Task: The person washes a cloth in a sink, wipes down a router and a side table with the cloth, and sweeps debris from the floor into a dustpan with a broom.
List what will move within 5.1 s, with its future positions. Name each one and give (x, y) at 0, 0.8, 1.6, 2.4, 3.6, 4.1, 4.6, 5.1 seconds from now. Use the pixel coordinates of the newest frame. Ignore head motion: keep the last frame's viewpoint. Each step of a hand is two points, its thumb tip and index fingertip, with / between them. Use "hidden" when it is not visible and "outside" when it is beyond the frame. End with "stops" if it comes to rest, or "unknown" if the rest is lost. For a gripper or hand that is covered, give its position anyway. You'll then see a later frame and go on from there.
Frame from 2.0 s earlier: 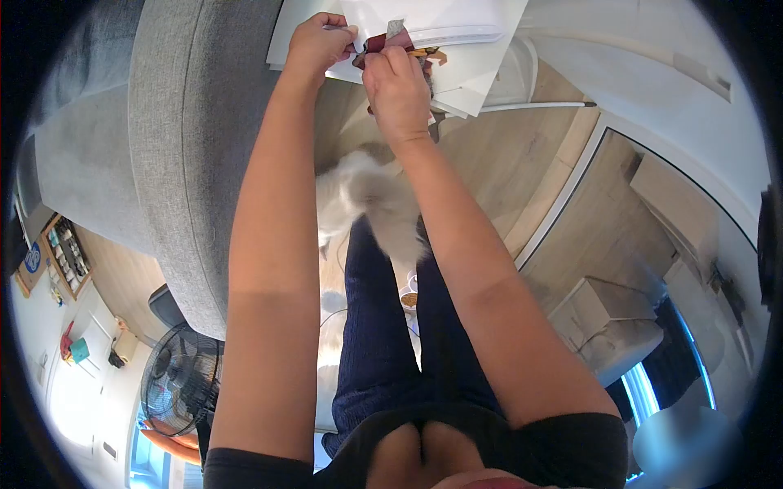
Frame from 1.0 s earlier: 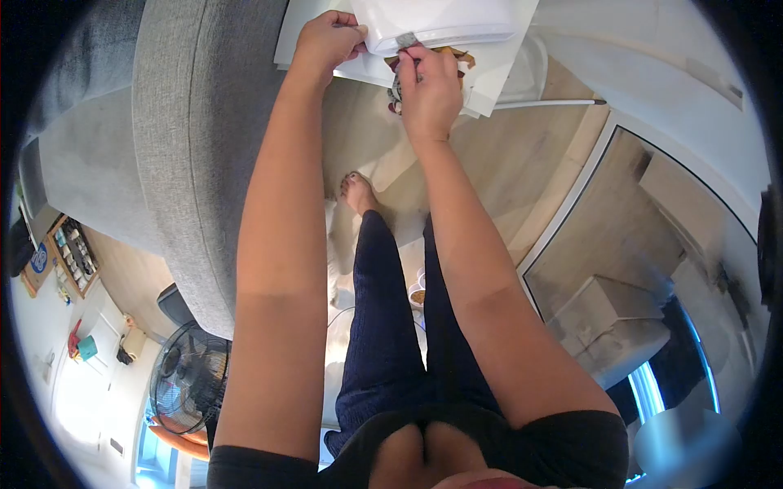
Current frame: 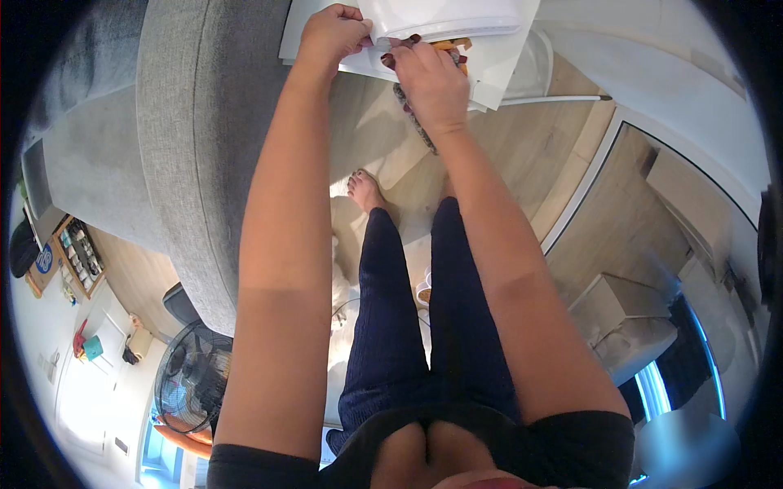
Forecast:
patterned maroon and gray cloth: (443, 46) (454, 10) outside outside (468, 41) (543, 53) outside outside
white PLDT router: (443, 13) (443, 13) outside outside outside outside outside (414, 46)
left hand: (368, 24)/(358, 19) (372, 23)/(365, 19) (373, 25)/(359, 20) (374, 26)/(361, 18) (369, 11)/(365, 16) (365, 13)/(361, 16) (366, 15)/(358, 13) (338, 89)/(327, 73)
right hand: (405, 64)/(404, 56) (458, 24)/(465, 12) (516, 13)/outside outside (437, 69)/(415, 53) (570, 13)/outside outside (502, 30)/(494, 11)

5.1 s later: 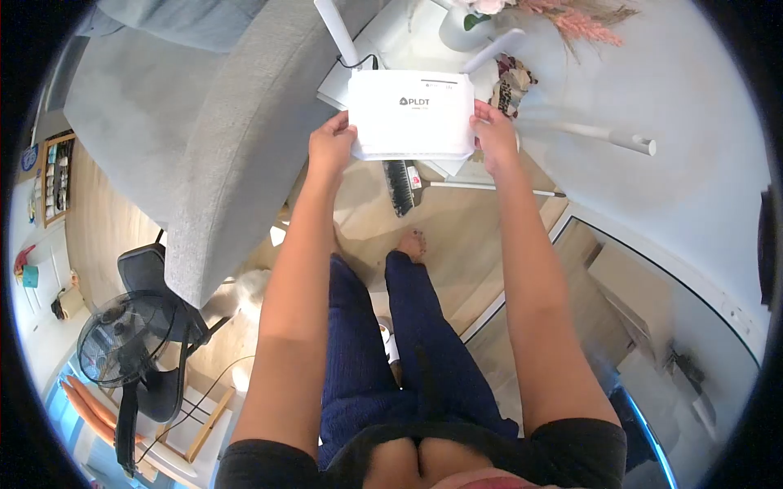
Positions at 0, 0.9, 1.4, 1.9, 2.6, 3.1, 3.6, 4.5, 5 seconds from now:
white PLDT router: (411, 114) (266, 85) (281, 25) (292, 16) stops
white vase with flowers and pampas grass: (471, 22) (471, 22) (471, 22) (471, 22) (471, 22) (484, 8) (481, 19) hidden hidden
left hand: (355, 127)/(350, 114) (262, 9)/(287, 5) outside outside (341, 100)/(374, 67) (497, 43)/(482, 8) (481, 28)/(469, 14) unknown
right hand: (471, 118)/(471, 103) (243, 164)/(257, 149) (239, 81)/(246, 81) (238, 63)/(241, 75) (486, 55)/(492, 50) (492, 38)/(501, 14) (493, 64)/(495, 39) unknown

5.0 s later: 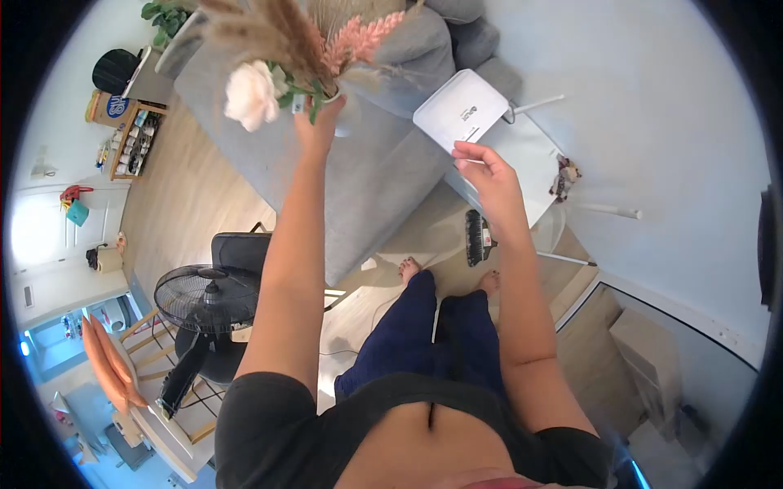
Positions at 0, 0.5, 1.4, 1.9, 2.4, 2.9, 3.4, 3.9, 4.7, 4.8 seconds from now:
white vase with flowers and pampas grass: (313, 83) (357, 123) (374, 121) stops
white long-handled dustpan: (549, 229) (549, 229) (549, 229) (549, 229) (565, 233) (564, 232) (564, 240) (553, 252) (536, 261) (535, 261)
white-handled broom with dark bristles: (541, 254) (541, 254) (541, 254) (541, 254) (541, 254) (557, 262) (578, 314) (588, 341) (575, 315) (591, 316)
left hand: (344, 95)/(330, 86) (376, 129)/(366, 123) (342, 172)/(337, 169) (569, 239)/(572, 222) (604, 211)/(603, 208) (603, 210)/(603, 207) (605, 225)/(597, 220) (581, 253)/(573, 249) (554, 274)/(549, 273) (551, 275)/(545, 274)
right hand: (462, 165)/(457, 149) (459, 166)/(454, 156) (536, 243)/(535, 235) (586, 280)/(584, 280) (564, 263)/(565, 260) (558, 265)/(556, 264) (571, 338)/(568, 334) (560, 357)/(562, 354) (555, 333)/(556, 331) (566, 331)/(569, 330)

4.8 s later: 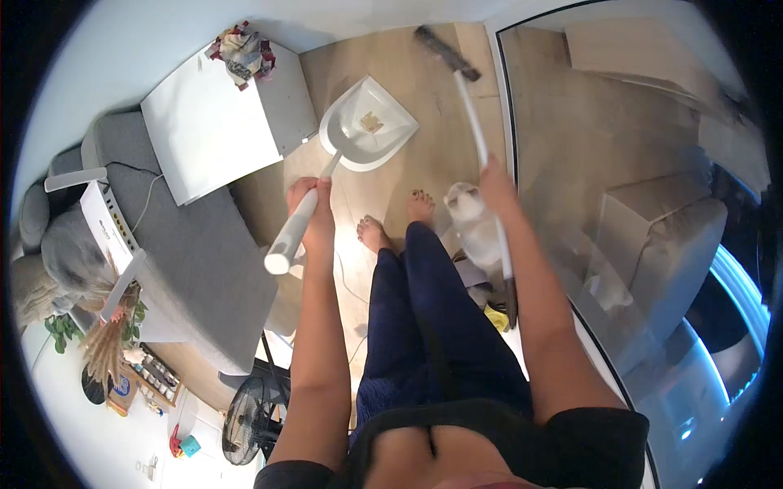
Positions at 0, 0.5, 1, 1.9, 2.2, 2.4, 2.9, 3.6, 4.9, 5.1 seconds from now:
white long-handled dustpan: (366, 125) (360, 145) (352, 159) (340, 174) (343, 185) (344, 191) (345, 190) (363, 191) (363, 207) (358, 212)
white-handled broom with dark bristles: (477, 134) (449, 123) (410, 111) (411, 183) (481, 167) (474, 191) (468, 210) (487, 231) (488, 284) (460, 286)
left hand: (329, 180)/(322, 186) (323, 223)/(321, 229) (326, 258)/(322, 257) (323, 271)/(319, 270) (309, 290)/(306, 286) (308, 283)/(304, 280) (312, 281)/(311, 278) (314, 285)/(314, 282) (320, 295)/(320, 293) (317, 298)/(318, 295)
right hand: (484, 170)/(491, 159) (463, 158)/(464, 141) (426, 140)/(423, 125) (433, 223)/(431, 203) (487, 215)/(494, 194) (471, 224)/(473, 216) (460, 249)/(467, 239) (484, 266)/(489, 256) (478, 312)/(480, 305) (449, 324)/(451, 317)

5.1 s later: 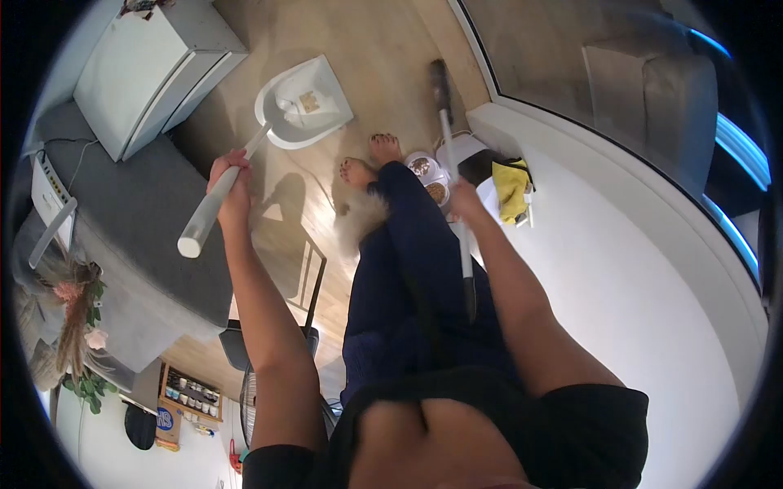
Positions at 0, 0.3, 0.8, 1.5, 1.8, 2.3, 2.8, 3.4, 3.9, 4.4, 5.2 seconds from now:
white long-handled dustpan: (303, 104) (295, 110) (264, 135) (235, 149) (232, 153) (239, 189) (235, 231) (248, 238) (251, 230) (252, 233) (273, 259)
white-handled broom with dark bristles: (450, 153) (383, 169) (401, 128) outside (274, 23) (287, 104) (222, 153) (205, 163) (205, 167) (233, 143) (302, 143)
left hand: (245, 167)/(243, 162) (247, 172)/(245, 166) (246, 203)/(242, 198) (247, 237)/(242, 237) (253, 236)/(248, 235) (269, 266)/(263, 268) (279, 305)/(275, 306) (293, 308)/(288, 310) (295, 300)/(292, 302) (299, 307)/(294, 308) (306, 324)/(301, 325)
right hand: (449, 192)/(450, 185) (393, 195)/(389, 194) (406, 159)/(411, 146) (316, 9)/(321, 6) (287, 34)/(290, 28) (315, 117)/(311, 102) (235, 162)/(235, 149) (217, 173)/(217, 163) (221, 162)/(219, 153) (257, 137)/(254, 127) (344, 146)/(330, 133)

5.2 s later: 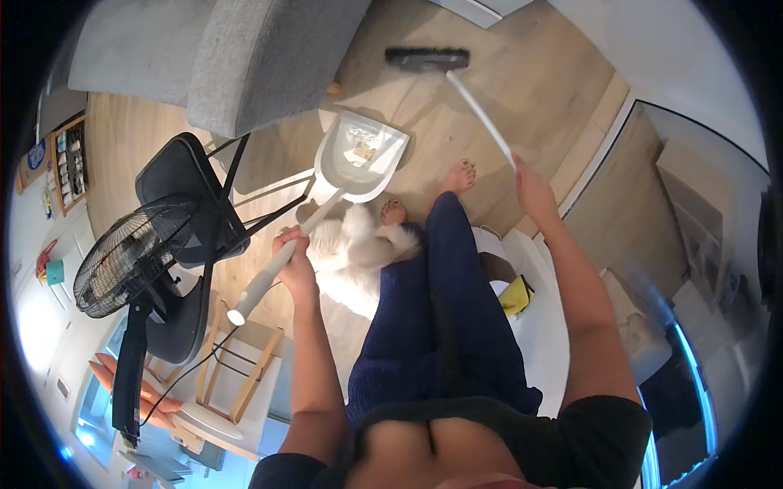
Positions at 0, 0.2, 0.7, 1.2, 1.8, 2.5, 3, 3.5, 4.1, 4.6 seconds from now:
white long-handled dustpan: (360, 155) (351, 164) (332, 170) (336, 173) (352, 181) (338, 175) (351, 175) (370, 175) (323, 199) (289, 211)
white-handled broom with dark bristles: (492, 131) (470, 112) (413, 188) (417, 174) (413, 191) (405, 127) (494, 191) (433, 246) (465, 259) (404, 223)
left hand: (303, 238)/(298, 234) (292, 245)/(286, 240) (287, 244)/(282, 241) (287, 240)/(284, 238) (296, 238)/(294, 235) (306, 213)/(304, 211) (305, 217)/(302, 212) (307, 210)/(308, 204) (269, 252)/(268, 248) (251, 257)/(249, 253)
right hand: (514, 172)/(513, 153) (470, 139)/(477, 123) (425, 235)/(429, 213) (432, 210)/(436, 193) (415, 223)/(424, 206) (405, 155)/(409, 155) (485, 220)/(493, 210) (432, 275)/(434, 266) (458, 282)/(456, 282) (409, 253)/(414, 243)

